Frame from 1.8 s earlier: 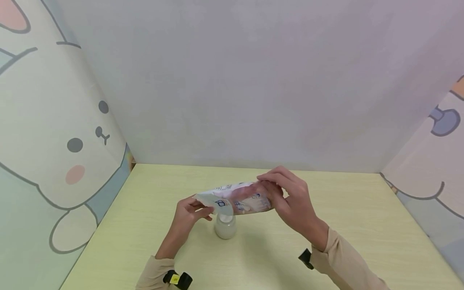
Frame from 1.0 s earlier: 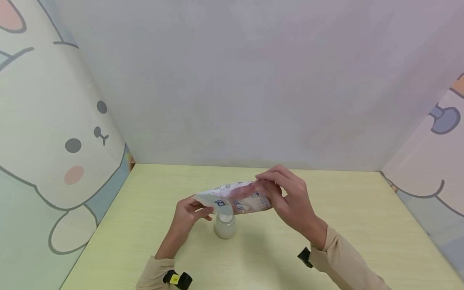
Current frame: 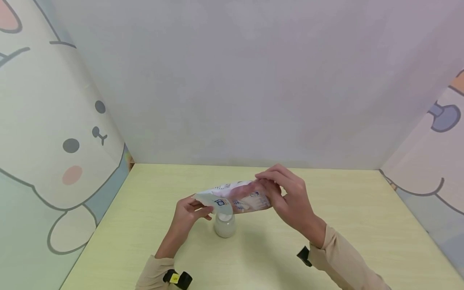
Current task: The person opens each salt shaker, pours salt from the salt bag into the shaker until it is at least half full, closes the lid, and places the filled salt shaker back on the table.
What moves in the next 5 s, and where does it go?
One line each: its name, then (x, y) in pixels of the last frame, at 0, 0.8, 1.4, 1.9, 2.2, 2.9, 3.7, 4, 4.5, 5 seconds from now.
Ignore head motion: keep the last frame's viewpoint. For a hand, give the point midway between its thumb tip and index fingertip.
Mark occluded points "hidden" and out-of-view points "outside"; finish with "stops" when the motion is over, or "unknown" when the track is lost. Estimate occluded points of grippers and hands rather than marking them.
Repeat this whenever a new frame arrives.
pink and white salt bag: (237, 197) (239, 198) (239, 197) (242, 199) (245, 200) (250, 201) (258, 200) (259, 200) (262, 203) (264, 205)
left hand: (211, 205) (212, 205) (212, 206) (212, 206) (213, 208) (215, 205) (222, 196) (224, 195) (232, 194) (243, 193)
right hand: (260, 182) (264, 183) (263, 182) (269, 184) (276, 188) (286, 193) (298, 200) (297, 202) (296, 207) (296, 212)

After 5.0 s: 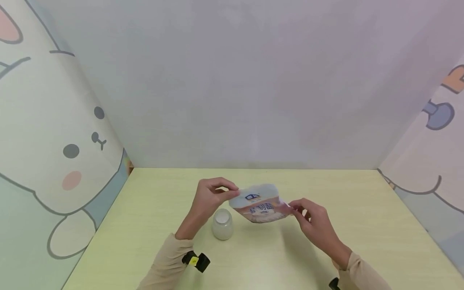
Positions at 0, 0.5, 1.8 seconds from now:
pink and white salt bag: (260, 205) (264, 207) (278, 212)
left hand: (239, 193) (248, 191) (273, 189)
right hand: (293, 212) (294, 218) (296, 233)

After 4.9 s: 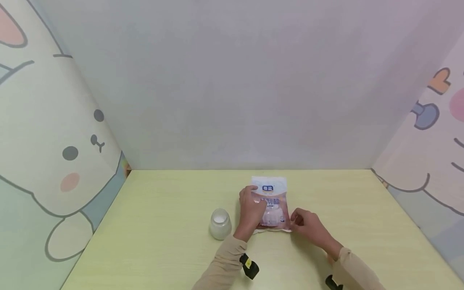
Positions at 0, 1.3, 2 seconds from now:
right hand: (293, 227) (319, 239) (327, 252)

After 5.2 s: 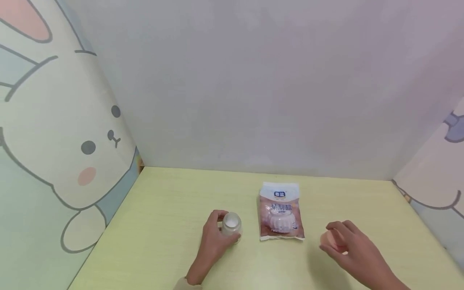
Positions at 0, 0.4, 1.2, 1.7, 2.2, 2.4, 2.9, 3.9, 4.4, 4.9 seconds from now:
pink salt shaker lid: (331, 241) (319, 231) (294, 220) (284, 218) (273, 216) (270, 215) (261, 214) (233, 217) stops
right hand: (325, 242) (312, 233) (289, 223) (278, 220) (268, 219) (264, 219) (255, 218) (226, 222) stops

